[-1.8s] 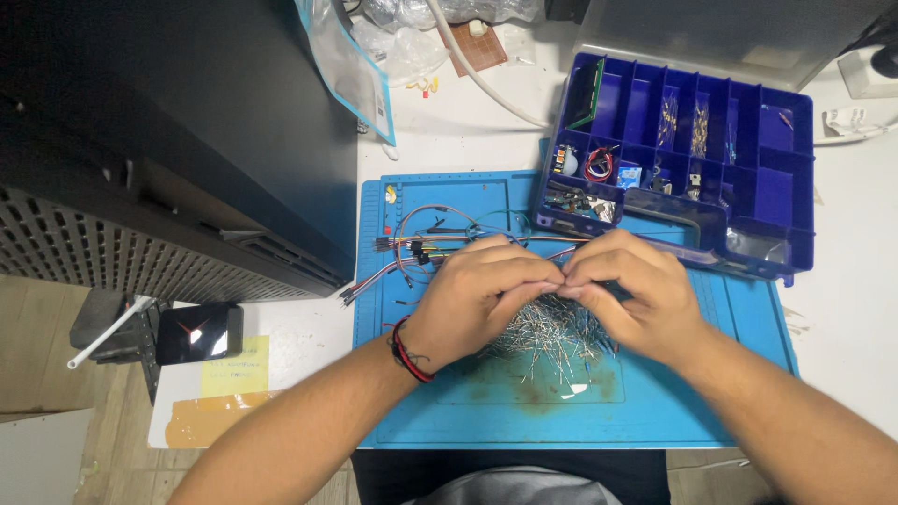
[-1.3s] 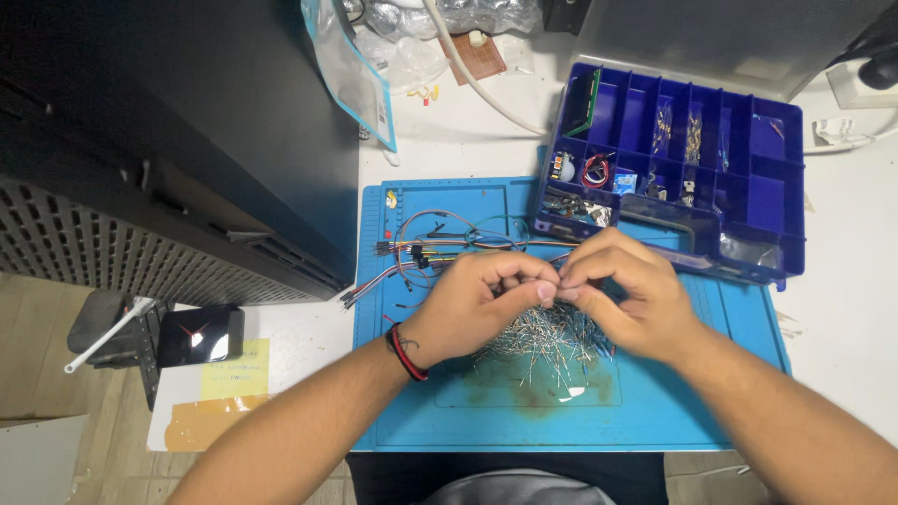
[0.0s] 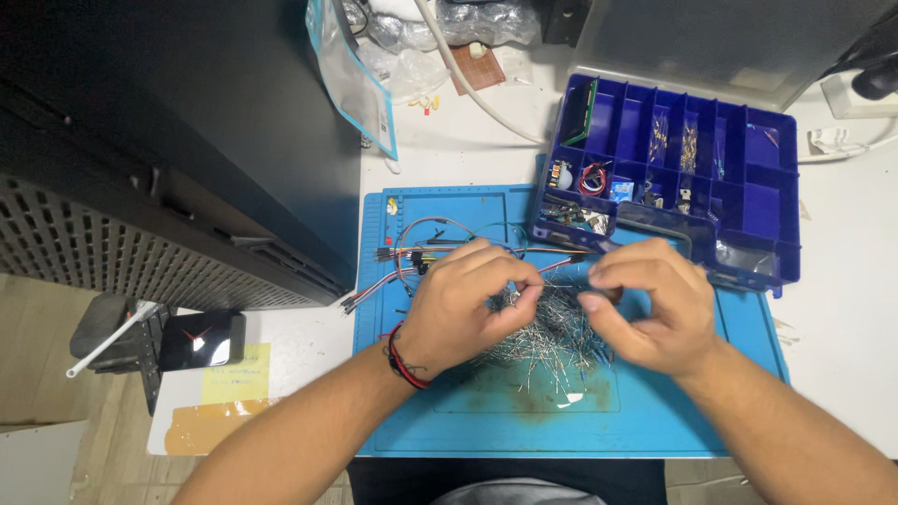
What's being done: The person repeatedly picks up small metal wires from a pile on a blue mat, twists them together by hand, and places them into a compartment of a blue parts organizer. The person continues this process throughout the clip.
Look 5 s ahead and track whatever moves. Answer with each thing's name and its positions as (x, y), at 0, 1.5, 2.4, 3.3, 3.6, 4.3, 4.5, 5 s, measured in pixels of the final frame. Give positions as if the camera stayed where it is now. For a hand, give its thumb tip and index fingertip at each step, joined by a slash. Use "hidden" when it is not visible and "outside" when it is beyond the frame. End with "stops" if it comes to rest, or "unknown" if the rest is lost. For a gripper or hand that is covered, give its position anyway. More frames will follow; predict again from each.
left hand: (539, 282)/(544, 284) (550, 290)/(558, 290) (553, 295)/(561, 297) (550, 292)/(558, 292) stops
right hand: (582, 288)/(590, 283) (553, 297)/(559, 305) (549, 304)/(555, 303) (553, 298)/(553, 303) stops

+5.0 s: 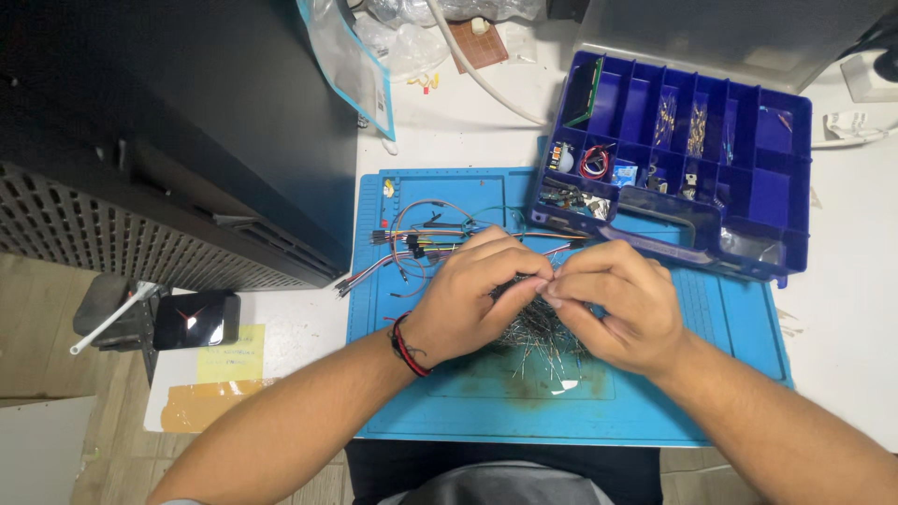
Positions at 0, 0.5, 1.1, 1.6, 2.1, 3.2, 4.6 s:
right hand: (551, 287)/(548, 292) (550, 308)/(566, 291) (550, 297)/(552, 295) stops

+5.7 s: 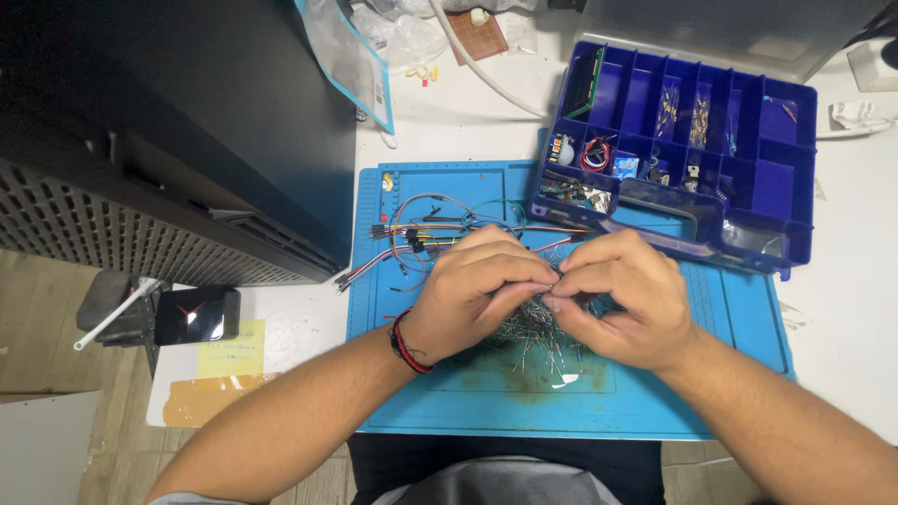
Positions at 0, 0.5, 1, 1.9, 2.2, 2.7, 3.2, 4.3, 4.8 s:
left hand: (546, 281)/(555, 280) (554, 301)/(559, 298) (552, 300)/(560, 298) (552, 298)/(560, 299) (550, 296)/(562, 296) (548, 293)/(556, 296) (547, 293)/(555, 296) (553, 297)/(561, 297) (543, 289)/(542, 285)
right hand: (549, 290)/(558, 288) (549, 318)/(562, 318) (550, 320)/(561, 323) (547, 301)/(559, 306) (549, 296)/(558, 304) (547, 297)/(559, 304) (546, 295)/(559, 302) (558, 303)/(563, 313) (563, 295)/(571, 301)

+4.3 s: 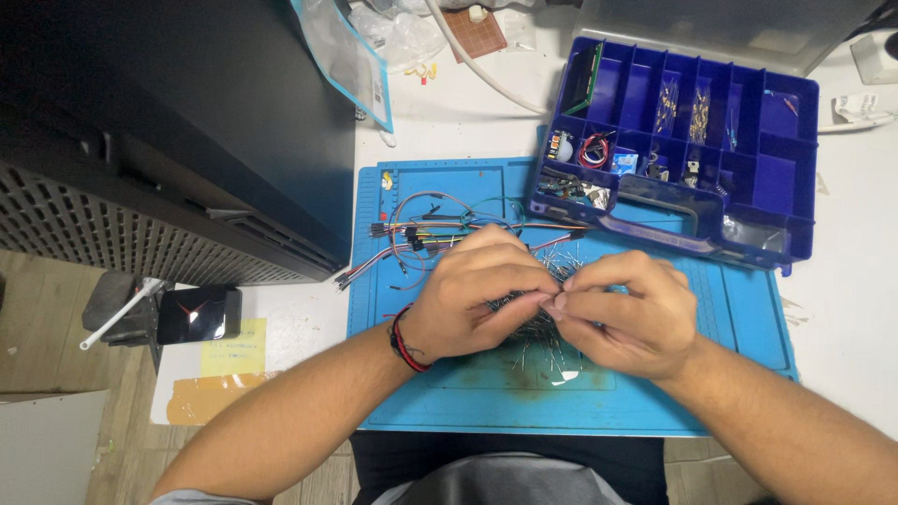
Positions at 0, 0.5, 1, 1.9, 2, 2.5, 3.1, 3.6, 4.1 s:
small thin metal wire: (554, 297) (557, 290) (543, 281) (545, 277) (549, 276) (553, 276) (549, 264) (549, 267) (549, 272)
left hand: (551, 293)/(559, 293) (541, 286)/(540, 281) (534, 274)/(535, 273) (542, 280)/(541, 275) (542, 278)/(544, 273) (541, 270)/(542, 265) (529, 256)/(545, 256) (534, 257)/(545, 256) (531, 259)/(543, 266)
right hand: (557, 300)/(561, 310) (561, 292)/(569, 297) (557, 293)/(578, 281) (542, 274)/(547, 267) (553, 273)/(560, 256) (547, 278)/(556, 269) (559, 259)/(553, 263) (550, 269)/(557, 265) (550, 270)/(556, 269)

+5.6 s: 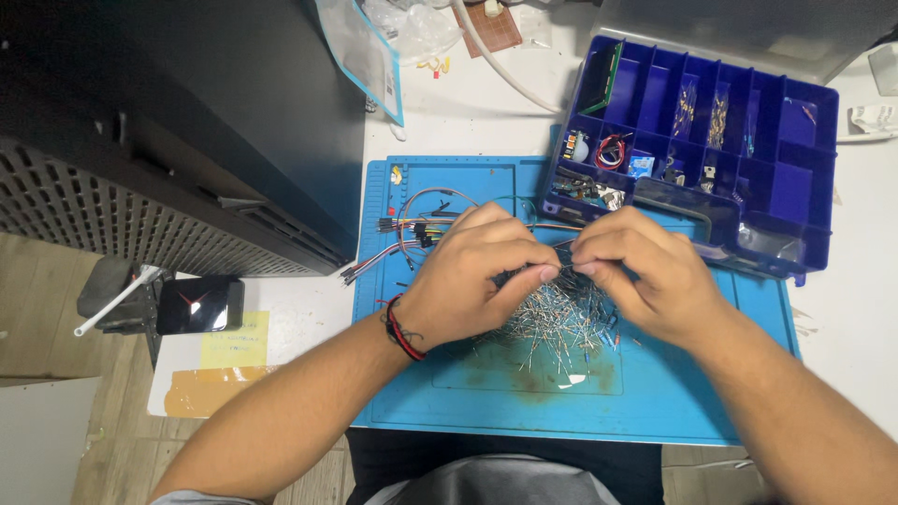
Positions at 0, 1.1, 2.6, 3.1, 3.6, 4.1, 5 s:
small thin metal wire: (565, 267) (566, 272) (550, 281) hidden hidden hidden hidden
left hand: (552, 269)/(562, 264) (560, 275)/(565, 275) (554, 268)/(568, 260) (537, 247)/(550, 235) (535, 249)/(549, 240) (533, 245)/(548, 228) (528, 236)/(543, 219)
right hand: (578, 258)/(570, 261) (572, 265)/(566, 269) (548, 288)/(560, 219) (700, 153)/(779, 80) (735, 131)/(827, 28) (727, 162)/(766, 158) (562, 299)/(571, 299)

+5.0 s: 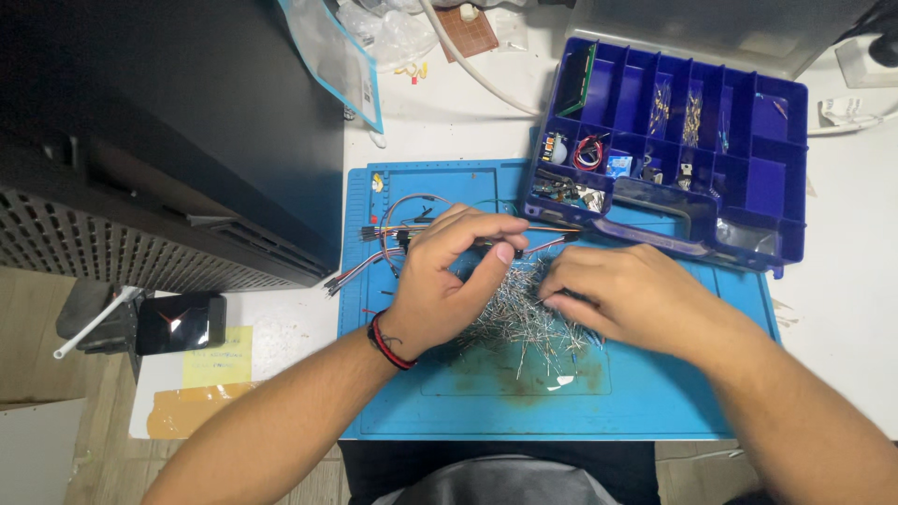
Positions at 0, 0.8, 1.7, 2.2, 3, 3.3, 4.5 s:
left hand: (510, 241)/(524, 224) (535, 274)/(545, 261) (537, 275)/(550, 269) (537, 273)/(548, 268) (545, 279)/(556, 277) stops
right hand: (549, 302)/(558, 301) (556, 276)/(558, 263) (560, 274)/(563, 279) (558, 280)/(564, 272) (554, 283)/(557, 283) (550, 282)/(559, 278) (552, 292)/(554, 294)

